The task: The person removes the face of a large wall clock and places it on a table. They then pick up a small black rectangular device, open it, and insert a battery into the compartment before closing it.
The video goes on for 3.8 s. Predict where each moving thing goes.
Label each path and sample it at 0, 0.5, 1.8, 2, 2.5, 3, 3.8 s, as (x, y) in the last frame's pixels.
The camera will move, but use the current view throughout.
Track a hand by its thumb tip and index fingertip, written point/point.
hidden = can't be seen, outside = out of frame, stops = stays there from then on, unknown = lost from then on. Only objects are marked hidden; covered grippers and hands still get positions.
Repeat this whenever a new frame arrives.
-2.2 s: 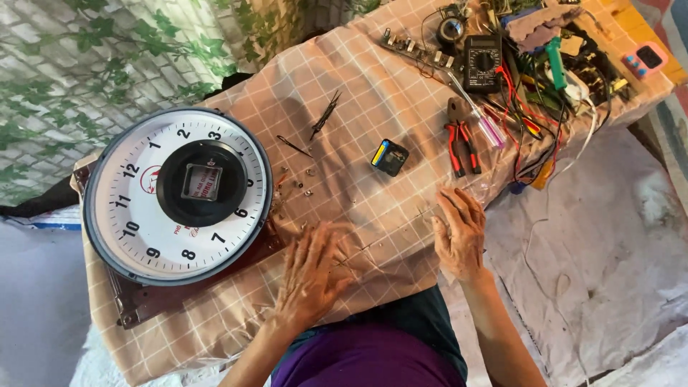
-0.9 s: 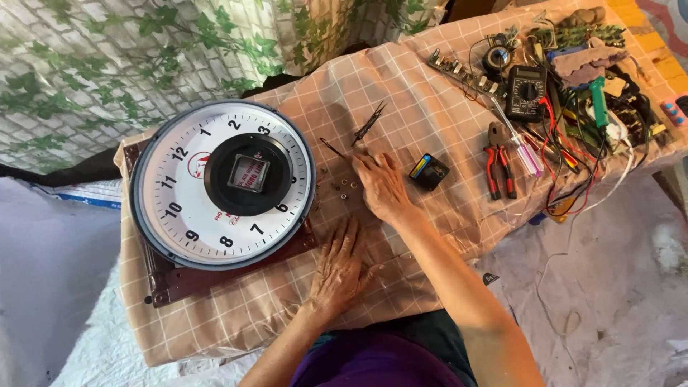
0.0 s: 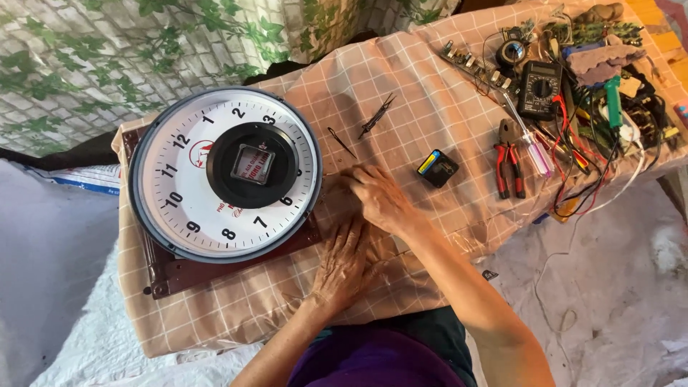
left hand: (391, 266)/(370, 226) (390, 266)/(369, 226) (392, 266)/(374, 228) (390, 266)/(371, 231) (392, 266)/(372, 229) (389, 269)/(372, 234) (384, 277)/(380, 266)
right hand: (357, 194)/(348, 190) (357, 194)/(349, 195) (365, 197)/(353, 190) (366, 201)/(347, 188) (372, 204)/(364, 205) (382, 195)/(379, 202) (344, 221)/(339, 225)

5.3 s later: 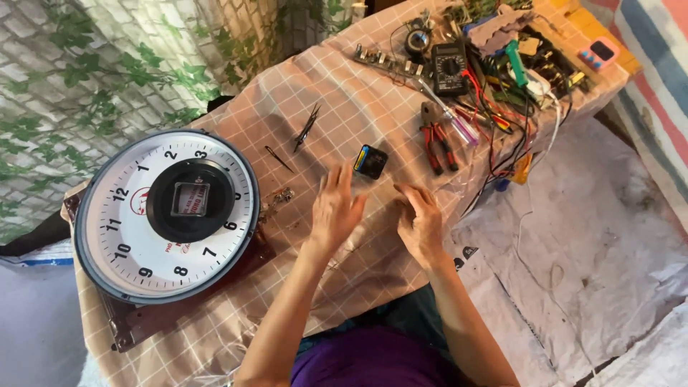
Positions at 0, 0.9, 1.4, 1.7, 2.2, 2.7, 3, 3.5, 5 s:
black square clock movement: (372, 162) (372, 160) (361, 164) (357, 163) (359, 163) stops
yellow and blue AA battery: (361, 158) (363, 154) (350, 157) (347, 159) (348, 157) (350, 155) (393, 147) (457, 134) (440, 129)
left hand: (362, 198)/(350, 161) (352, 156)/(355, 140) (342, 151)/(364, 138) (340, 152)/(362, 137) (344, 152)/(359, 136) (345, 154)/(361, 140) (345, 154)/(362, 143) stops
right hand: (402, 205)/(395, 185) (370, 175)/(382, 145) (351, 177)/(367, 144) (339, 174)/(353, 140) (343, 170)/(351, 144) (355, 152)/(354, 145) (405, 152)/(405, 147) (463, 148)/(458, 134) (390, 161)/(394, 146)

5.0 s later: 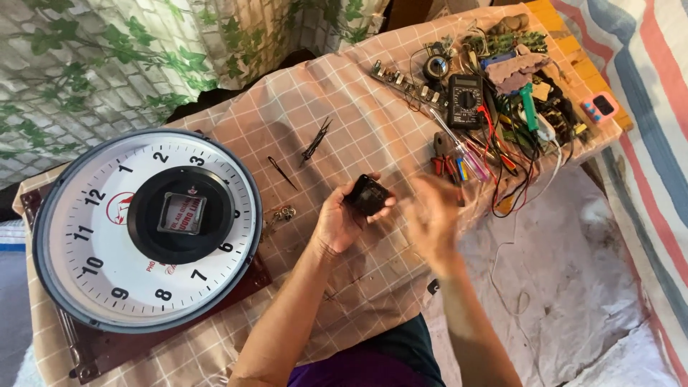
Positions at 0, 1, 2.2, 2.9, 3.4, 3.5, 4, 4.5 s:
left hand: (353, 181)/(378, 174) (359, 183)/(375, 173) (354, 180)/(372, 177) (352, 180)/(366, 177) (351, 178)/(365, 184) (353, 179)/(367, 183) (364, 183)/(373, 189) (365, 184)/(372, 191)
right hand: (403, 194)/(409, 180) (360, 205)/(377, 177) (382, 199)/(382, 183) (379, 208)/(377, 181) (369, 210)/(371, 186) (366, 210)/(370, 188) (371, 209)/(370, 191) (372, 209)/(374, 192)

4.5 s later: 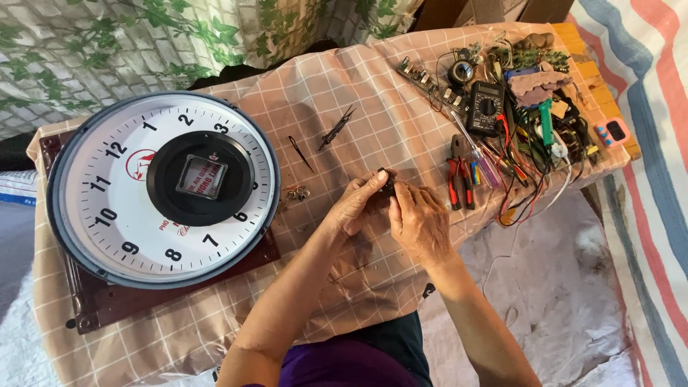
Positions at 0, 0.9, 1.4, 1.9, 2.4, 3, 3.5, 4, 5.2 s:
left hand: (387, 171)/(391, 180) (396, 180)/(399, 181) (407, 190)/(406, 181) (411, 188)/(408, 181) (412, 185)/(409, 181) (408, 182)/(406, 181) (411, 187)/(406, 185) (411, 186)/(406, 184) (377, 183)/(383, 177)
right hand: (389, 197)/(392, 181) (390, 202)/(394, 186) (398, 207)/(397, 187) (401, 208)/(401, 189) (402, 206)/(401, 187) (401, 202)/(401, 183) (403, 207)/(400, 184) (407, 204)/(403, 187) (436, 200)/(434, 181)

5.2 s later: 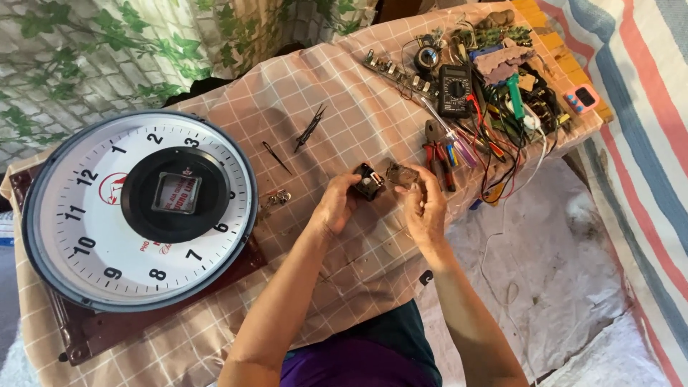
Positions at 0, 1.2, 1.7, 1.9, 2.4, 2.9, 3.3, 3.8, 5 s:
black square clock movement: (368, 182) (360, 178) (366, 188) (369, 193) (382, 185) (381, 185) (382, 185) (381, 185) (372, 185)
translucent plastic movement cover: (402, 176) (416, 160) stops
left hand: (356, 178)/(362, 172) (346, 158)/(341, 161) (362, 168)/(376, 173) (363, 175)/(379, 181) (377, 206)/(380, 166) (376, 203)/(377, 165) (378, 201)/(379, 167) (378, 201)/(379, 165) (367, 203)/(369, 167)
right hand: (416, 187)/(411, 168) (417, 179)/(411, 167) (372, 211)/(372, 169) (374, 210)/(372, 169) (382, 202)/(392, 169) (387, 203)/(394, 179) (389, 201)/(390, 183) (388, 201)/(391, 183) (385, 197)/(386, 182)

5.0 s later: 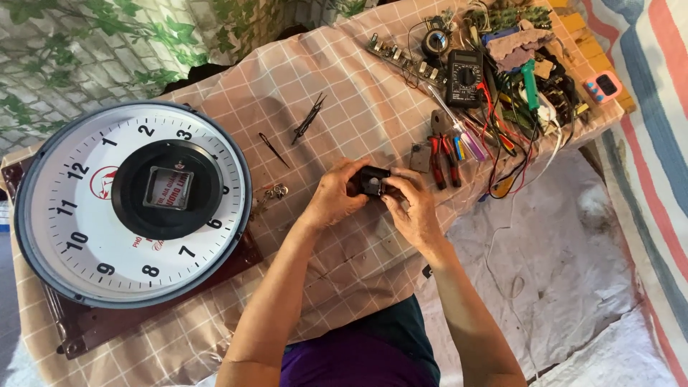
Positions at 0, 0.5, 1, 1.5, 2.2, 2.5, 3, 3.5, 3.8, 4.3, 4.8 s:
black square clock movement: (372, 181) (369, 179) (371, 171) (368, 170) (364, 175) (364, 174) (363, 172) (361, 171) (361, 172) (365, 171) (368, 170)
translucent plastic movement cover: (420, 157) (420, 157) (420, 157) (420, 157) (420, 157) (419, 159) (417, 157) (394, 174) (388, 172) (391, 173) (398, 181)
left hand: (367, 199)/(370, 161) (368, 195)/(368, 158) (368, 193)/(365, 154) (367, 185)/(364, 150) (353, 167)/(361, 159) stops
right hand: (385, 194)/(386, 178) (380, 195)/(384, 174) (383, 183)/(388, 160) (387, 178)/(388, 160) (412, 176)/(414, 154) (415, 176)/(413, 142) (414, 175)/(422, 141) (397, 183)/(402, 160) (384, 189)/(396, 157) (380, 190)/(394, 159) (392, 199)/(407, 167)

